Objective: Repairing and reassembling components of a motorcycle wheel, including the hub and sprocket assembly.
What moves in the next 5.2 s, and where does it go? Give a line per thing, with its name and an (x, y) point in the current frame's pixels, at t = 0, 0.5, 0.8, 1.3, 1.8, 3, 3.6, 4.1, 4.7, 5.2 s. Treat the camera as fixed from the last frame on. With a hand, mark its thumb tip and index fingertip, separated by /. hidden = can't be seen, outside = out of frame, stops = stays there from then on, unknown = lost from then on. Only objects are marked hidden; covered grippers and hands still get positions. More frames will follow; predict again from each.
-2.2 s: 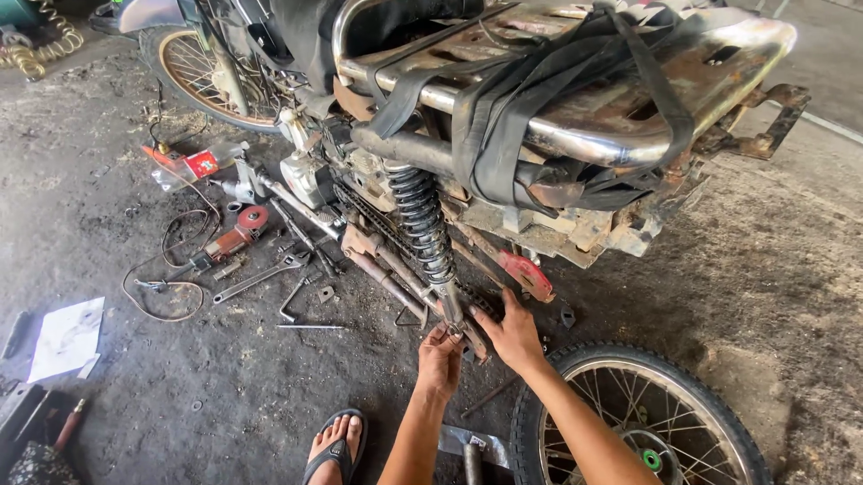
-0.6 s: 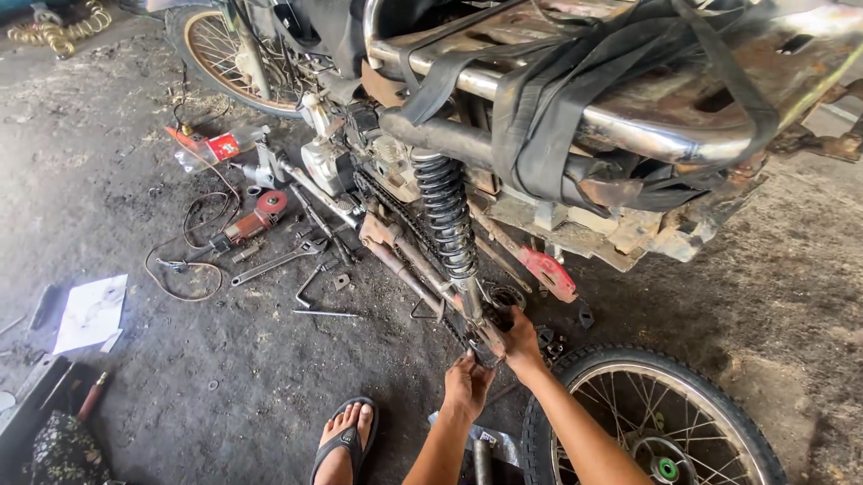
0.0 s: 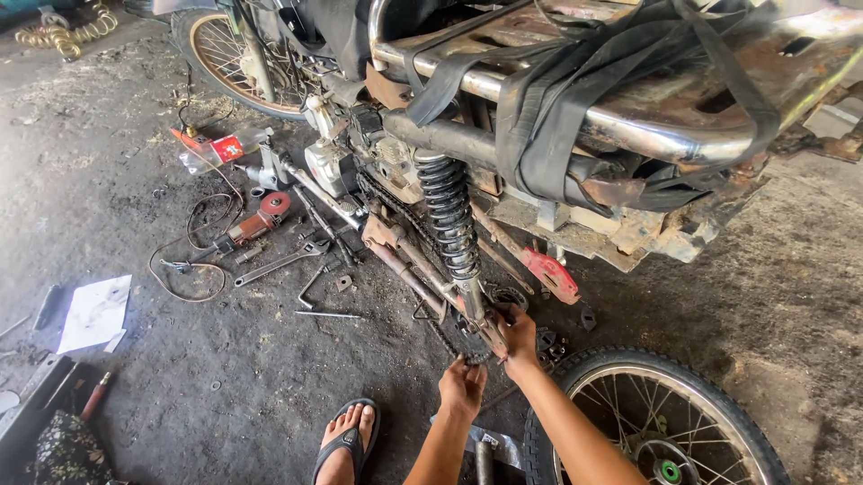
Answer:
dark toothed sprocket with hub carrier: (488, 327) (488, 336) (494, 338) (546, 391) (687, 439) (679, 440) (673, 440) (675, 444) (689, 446) (597, 437)
black drive chain: (415, 245) (414, 246) (422, 240) hidden hidden hidden hidden hidden hidden (390, 191)
left hand: (461, 357)/(468, 355) (488, 365)/(486, 364) (479, 362)/(472, 351) (516, 380)/(518, 380) (651, 413)/(650, 414) (584, 429)/(590, 428) (581, 431)/(586, 432) (590, 429)/(595, 426) (653, 439)/(651, 441) (466, 328)/(445, 307)
right hand: (493, 312)/(488, 309) (490, 322)/(490, 316) (512, 316)/(518, 318) (582, 380)/(575, 377) (710, 427)/(700, 439) (667, 464)/(702, 412) (671, 465)/(696, 411) (709, 445)/(705, 448) (719, 444)/(721, 439) (610, 427)/(620, 418)

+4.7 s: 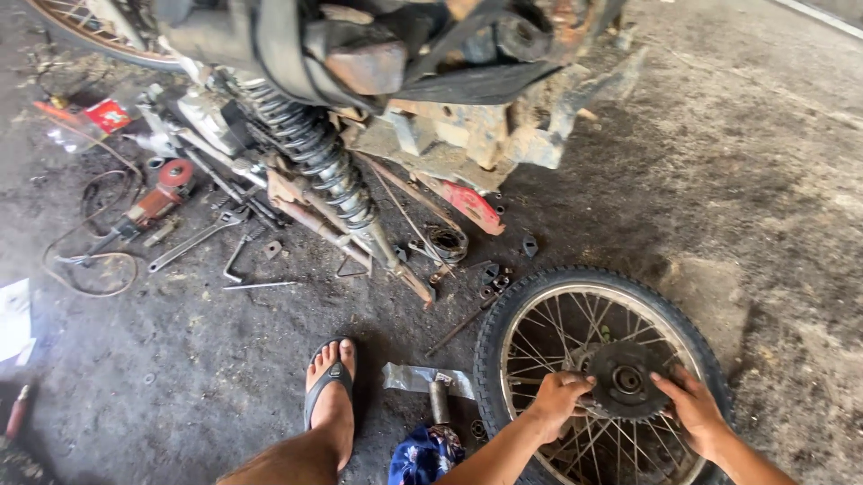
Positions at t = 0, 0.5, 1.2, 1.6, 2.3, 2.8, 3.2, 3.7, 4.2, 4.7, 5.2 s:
dark toothed sprocket with hub carrier: (626, 380) (539, 385) (510, 395) (506, 394) (444, 247) (421, 262) (417, 263) (395, 269) (397, 272) (429, 266) (432, 263)
black drive chain: hidden (302, 159) (298, 159) (293, 185) (322, 188) (323, 184) (326, 186) (326, 184) (332, 184) (349, 180) (340, 182)
left hand: (590, 380)/(590, 381) (406, 295)/(382, 277) (395, 268)/(385, 252) (432, 304)/(405, 286) (434, 306)/(413, 284) (431, 306)/(412, 280) (427, 302)/(410, 280) (423, 302)/(404, 279) (420, 308)/(405, 277) (404, 315)/(388, 300) (409, 278)/(404, 268)
right hand: (653, 374)/(658, 368) (549, 374)/(561, 363) (522, 362)/(532, 363) (517, 365)/(518, 361) (458, 236)/(456, 227) (439, 243)/(434, 234) (433, 238)/(429, 232) (420, 262)/(422, 250) (421, 266)/(417, 249) (437, 251)/(434, 245) (439, 240)/(438, 230)

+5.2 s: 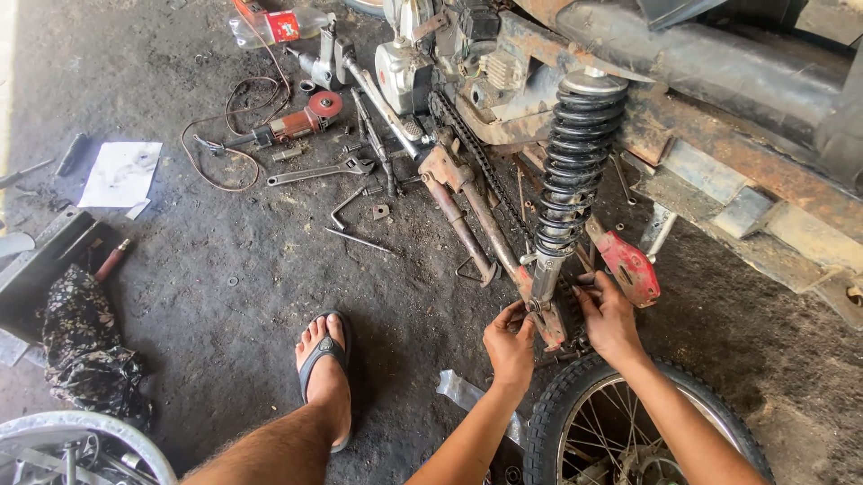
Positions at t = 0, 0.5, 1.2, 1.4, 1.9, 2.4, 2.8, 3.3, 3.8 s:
left hand: (531, 316)/(527, 301) (526, 316)/(521, 304) (526, 308)/(526, 308) (525, 310)/(524, 310) (527, 315)/(523, 307) (529, 306)/(536, 310) (524, 306)/(540, 311) (530, 307)/(539, 299) (529, 307)/(542, 310)
right hand: (578, 291)/(579, 280) (569, 298)/(567, 285) (568, 298)/(564, 286) (565, 299)/(562, 288) (556, 305)/(560, 286) (585, 293)/(581, 276) (593, 290)/(588, 271) stops

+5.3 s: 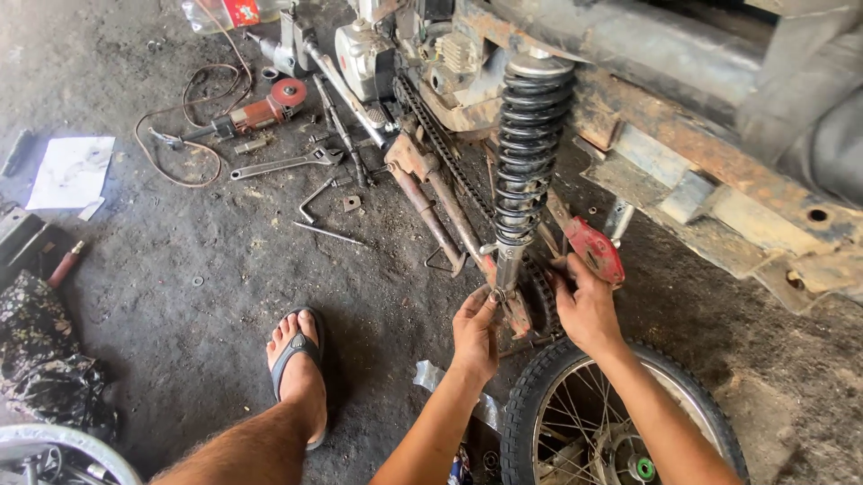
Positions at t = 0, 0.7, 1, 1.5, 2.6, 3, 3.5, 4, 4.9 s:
black drive chain: (462, 182) (534, 244) stops
spoked wheel with knobby tire and green hub center: (628, 457) (628, 457) (628, 457) (628, 457) (628, 457) (628, 457) outside outside outside
long dark axle bolt: (505, 356) (505, 356) (505, 356) (505, 356) (505, 356) (505, 356) (505, 356) (505, 356) (545, 362)
left hand: (496, 296)/(496, 283) (492, 298)/(484, 279) (490, 296)/(484, 280) (488, 291)/(505, 297) (457, 371)/(454, 365) (478, 394)/(476, 375) (509, 422)/(496, 427) (586, 447)/(575, 463) (494, 365)/(494, 352)
right hand: (556, 275)/(554, 265) (517, 307)/(550, 267) (511, 310)/(553, 265) (512, 310)/(555, 270) (511, 312)/(559, 269) (526, 323)/(567, 274) outside outside outside/(698, 471)

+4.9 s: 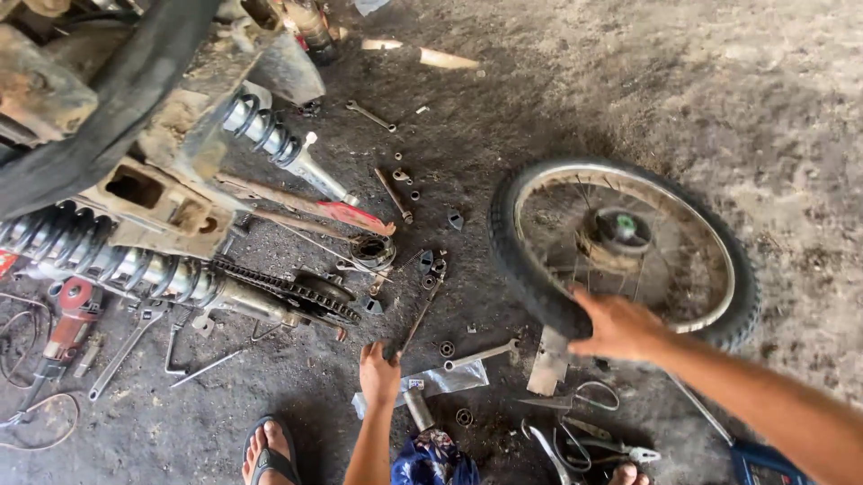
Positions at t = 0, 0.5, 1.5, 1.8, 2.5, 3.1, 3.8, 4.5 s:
spoked wheel with knobby tire and green hub center: (623, 251) (610, 276) (627, 286) (617, 284) (619, 280) (689, 205) (700, 172) (669, 293)
round metal drum brake panel: (372, 251) (372, 251) (424, 279) (488, 345) (444, 387) (452, 372) (444, 367) (456, 363)
long dark axle bolt: (419, 319) (449, 327) (491, 316) stops
left hand: (396, 353)/(388, 344) (450, 372)/(438, 365) (422, 306)/(419, 290) (482, 371)/(476, 356) (446, 377)/(446, 369) (461, 343)/(463, 335) (472, 338)/(471, 327) (459, 360)/(434, 326)
right hand: (571, 350)/(572, 296) (544, 382)/(547, 328) (534, 380)/(558, 356) (535, 381)/(551, 338) (550, 395)/(553, 333) (710, 212)/(709, 178) (735, 99)/(804, 60) (732, 339)/(717, 354)

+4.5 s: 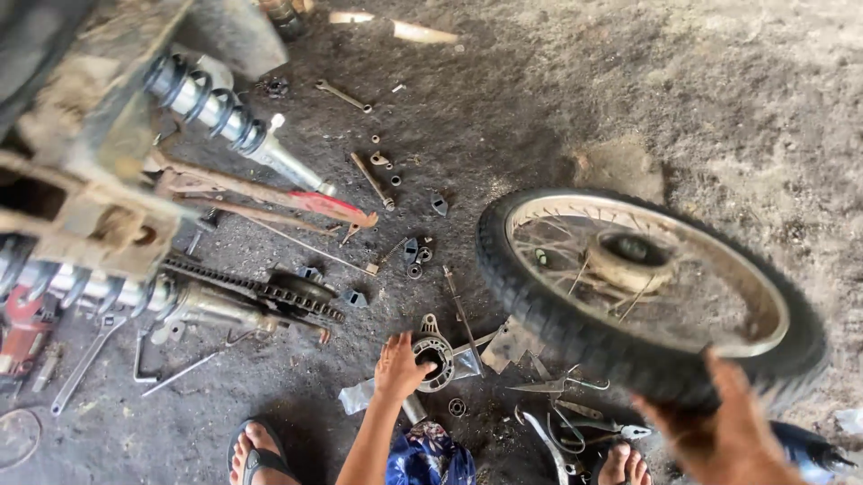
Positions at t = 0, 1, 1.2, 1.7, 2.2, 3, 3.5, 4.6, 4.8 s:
spoked wheel with knobby tire and green hub center: (647, 290) (560, 320) stops
round metal drum brake panel: (430, 362) (460, 344) (510, 347) (565, 300) stops
left hand: (433, 361)/(406, 326) (443, 341)/(449, 334) (504, 349)/(508, 341) (505, 356)/(493, 352) (498, 367)/(491, 362) stops
right hand: (713, 340)/(696, 354) (507, 415)/(505, 311) (515, 419)/(514, 306) (561, 342)/(566, 267) (552, 341)/(560, 276) (576, 348)/(567, 287) (579, 344)/(571, 289) (589, 342)/(568, 291) (570, 346)/(562, 284)

